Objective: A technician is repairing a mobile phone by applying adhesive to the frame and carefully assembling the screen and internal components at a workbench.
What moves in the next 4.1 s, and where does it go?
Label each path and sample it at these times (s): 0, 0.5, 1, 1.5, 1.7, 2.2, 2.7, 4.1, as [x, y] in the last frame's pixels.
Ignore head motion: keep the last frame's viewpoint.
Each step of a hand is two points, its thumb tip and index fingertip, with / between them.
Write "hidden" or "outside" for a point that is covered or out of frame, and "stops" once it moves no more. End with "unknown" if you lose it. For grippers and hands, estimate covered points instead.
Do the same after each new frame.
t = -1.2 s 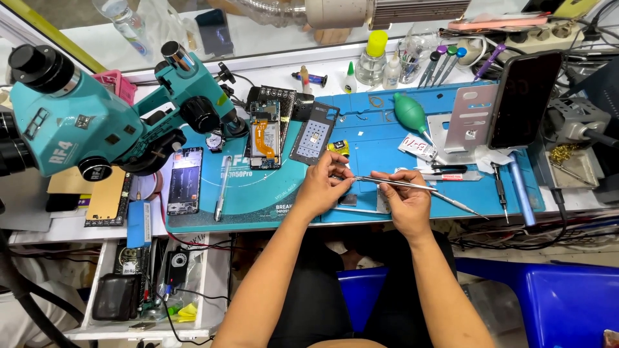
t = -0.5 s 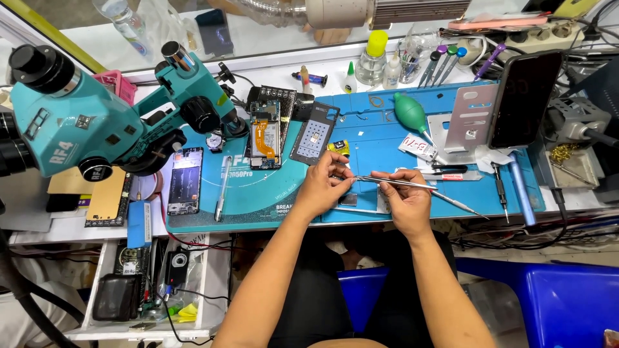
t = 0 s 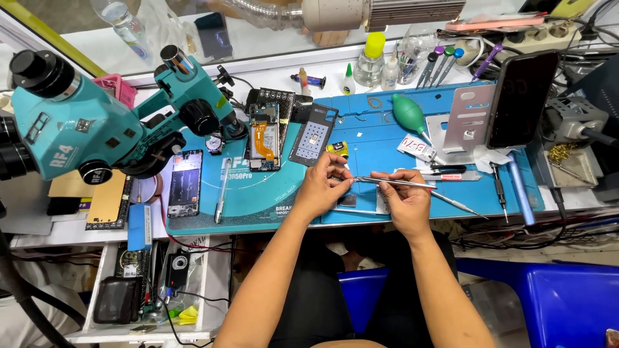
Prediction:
slim metal hand tool: [397, 183] [396, 183] [399, 181] [400, 179] [399, 179] [398, 177] [399, 178] [335, 173]
silver phone frame: [358, 198] [358, 198] [358, 198] [358, 198] [358, 198] [354, 198] [353, 195] [266, 200]
teal stereo microscope: [82, 125] [82, 125] [82, 125] [82, 125] [82, 125] [82, 125] [82, 125] [124, 164]
left hand: [349, 183]/[344, 164] [350, 183]/[344, 163] [350, 184]/[343, 163] [338, 171]/[334, 160] [342, 193]/[333, 172] [340, 216]/[335, 176] [341, 217]/[337, 176] [56, 270]/[27, 215]
right hand: [382, 183]/[392, 179] [381, 183]/[392, 179] [384, 182]/[396, 177] [385, 180]/[396, 177] [384, 180]/[394, 175] [383, 178]/[394, 174] [384, 179]/[396, 174] [319, 177]/[330, 170]

